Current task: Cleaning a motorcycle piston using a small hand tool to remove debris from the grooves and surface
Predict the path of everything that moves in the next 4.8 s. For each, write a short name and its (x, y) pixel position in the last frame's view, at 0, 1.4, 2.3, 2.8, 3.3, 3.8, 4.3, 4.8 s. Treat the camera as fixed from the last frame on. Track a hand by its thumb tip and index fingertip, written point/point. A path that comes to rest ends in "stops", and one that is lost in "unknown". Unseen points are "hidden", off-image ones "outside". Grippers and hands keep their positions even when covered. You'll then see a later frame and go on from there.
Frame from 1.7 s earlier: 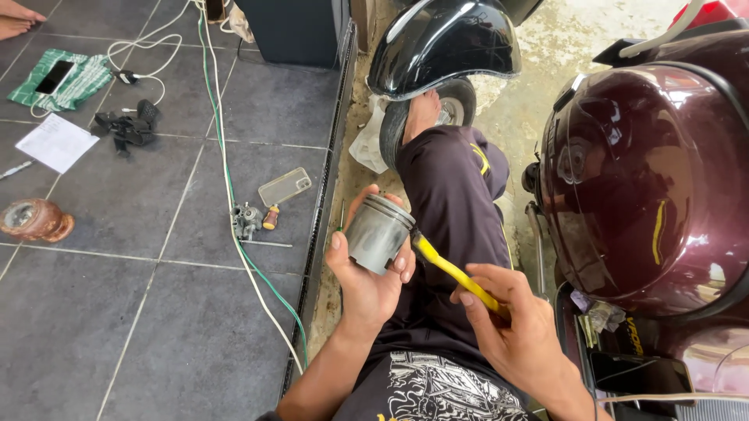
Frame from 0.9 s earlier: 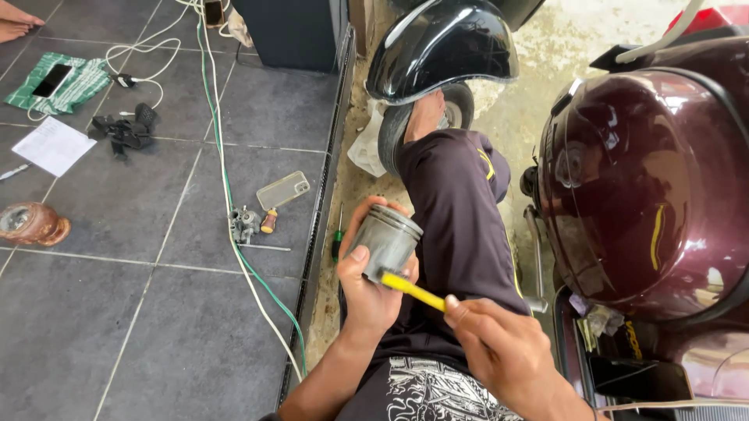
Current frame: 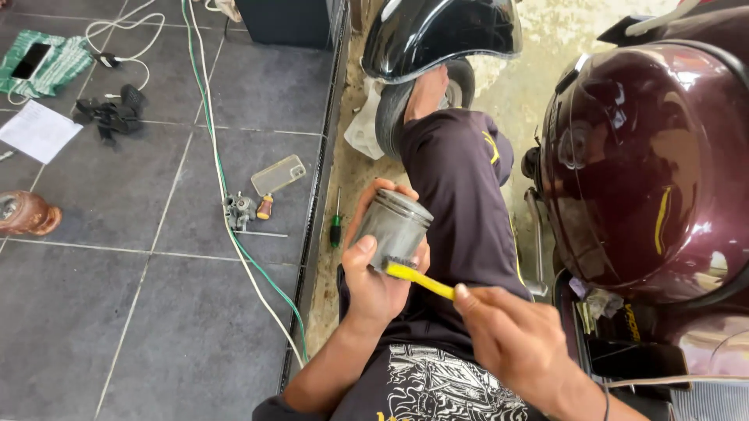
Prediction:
gray metal piston: (391, 232) (392, 236) (395, 244) (397, 242) (400, 244) (399, 248) (398, 244) (405, 247)
yellow toothbrush: (448, 291) (475, 263) (469, 276) (480, 264) (482, 265) (476, 281) (463, 298) (469, 302)
left hand: (372, 239)/(394, 190) (382, 251)/(389, 192) (382, 263)/(389, 198) (386, 260)/(393, 195) (389, 262)/(396, 199) (385, 268)/(395, 200) (385, 264)/(394, 202) (392, 270)/(402, 205)
right hand: (465, 304)/(462, 293) (485, 276)/(485, 270) (478, 288)/(481, 284) (496, 276)/(493, 267) (496, 280)/(489, 271) (486, 294)/(487, 282) (480, 308)/(475, 297) (489, 313)/(479, 301)

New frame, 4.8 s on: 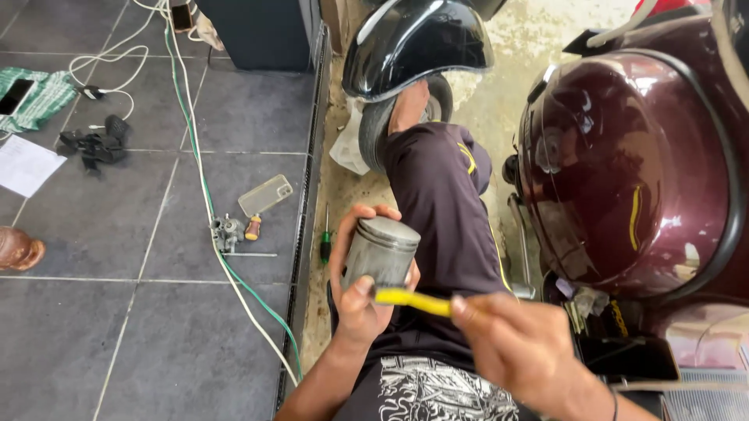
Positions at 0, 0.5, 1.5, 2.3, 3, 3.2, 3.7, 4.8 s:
gray metal piston: (380, 257) (390, 228) (414, 225) (433, 231) (421, 233) (423, 235) (421, 238) (417, 232)
yellow toothbrush: (446, 308) (526, 230) (514, 220) (488, 250) (518, 239) (508, 250) (510, 251) (520, 238)
left hand: (367, 281)/(377, 217) (389, 245)/(378, 168) (452, 245)/(424, 188) (470, 257)/(435, 209) (458, 251)/(419, 204) (470, 254)/(420, 205) (472, 258)/(421, 208) (461, 250)/(415, 202)
right hand: (465, 317)/(455, 306) (526, 236)/(529, 224) (477, 212)/(513, 224) (429, 265)/(472, 255) (462, 240)/(498, 243) (451, 250)/(488, 251) (456, 251)/(491, 255) (462, 243)/(495, 241)

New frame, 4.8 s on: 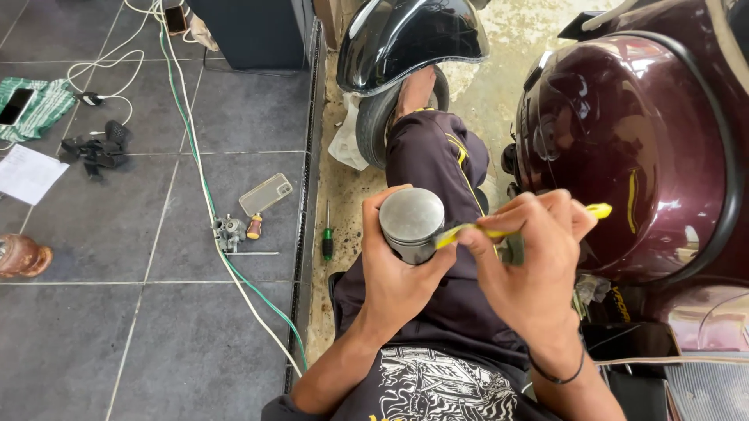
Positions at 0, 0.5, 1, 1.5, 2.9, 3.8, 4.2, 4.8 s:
yellow toothbrush: (513, 227) (520, 219) (514, 221) (549, 197) (515, 218) (509, 226) stops
left hand: (455, 241)/(408, 195) (454, 235)/(406, 191) (446, 237)/(402, 192) (452, 231)/(414, 187) (455, 246)/(422, 193) (455, 262)/(428, 201) (461, 263)/(432, 206) (443, 251)/(401, 170)
right hand: (456, 233)/(489, 231) (458, 219)/(494, 222) (453, 226)/(489, 236) (495, 189)/(514, 202) (441, 233)/(473, 236) (446, 247)/(478, 252) (451, 247)/(477, 247) (465, 237)/(480, 226)

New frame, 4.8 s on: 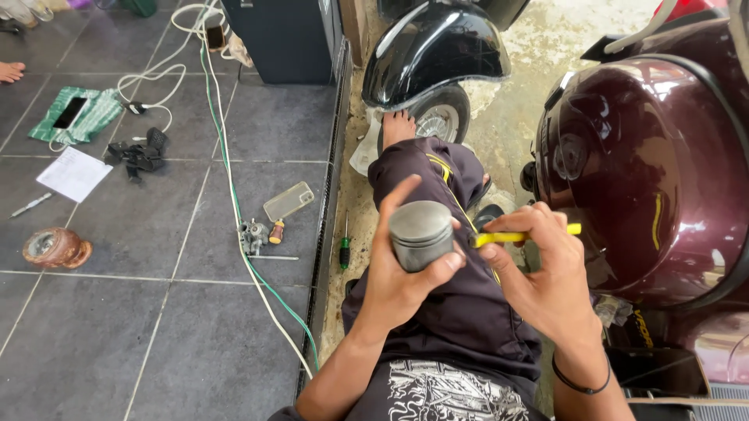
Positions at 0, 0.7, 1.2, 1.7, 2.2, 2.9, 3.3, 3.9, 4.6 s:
gray metal piston: (421, 236) (421, 236) (445, 245) (444, 247) (444, 244) (441, 235) (442, 236) (440, 230) (439, 230)
yellow toothbrush: (524, 236) (520, 240) (524, 249) (528, 248) (534, 243) (541, 223) (534, 230) (556, 211) (543, 214)
left hand: (458, 255)/(421, 179) (454, 252)/(431, 213) (484, 273)/(453, 220) (483, 275)/(452, 224) (485, 273)/(451, 222) (479, 260)/(460, 217) (479, 263)/(456, 216) (474, 248)/(453, 210) (484, 253)/(455, 209)
right hand: (479, 245)/(493, 236) (483, 249)/(494, 238) (462, 272)/(489, 268) (468, 276)/(499, 272) (467, 270)/(500, 269) (476, 236)/(507, 244) (461, 257)/(492, 255) (477, 231)/(509, 238) (461, 247)/(491, 243)

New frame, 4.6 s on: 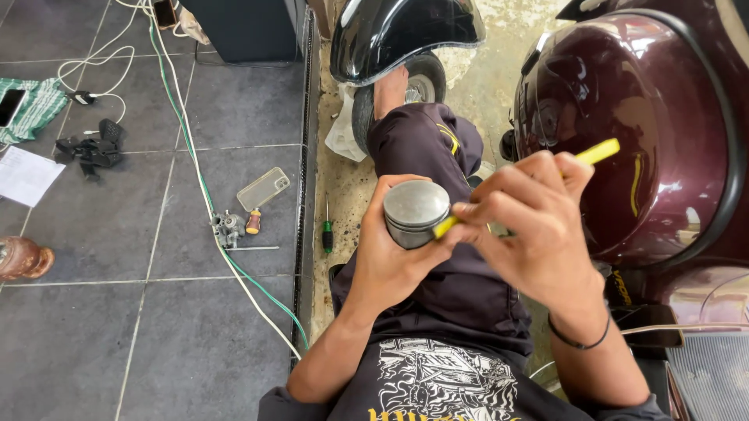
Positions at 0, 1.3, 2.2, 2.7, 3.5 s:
yellow toothbrush: (525, 189) (544, 169) (547, 182) (532, 186) (532, 200)
left hand: (464, 236)/(431, 190) (450, 246)/(438, 195) (429, 220)/(429, 175) (451, 244)/(445, 185) (459, 243)/(442, 188)
right hand: (440, 232)/(472, 225) (468, 206)/(497, 198) (499, 195)/(504, 185) (468, 214)/(482, 215) (454, 223)/(475, 231)

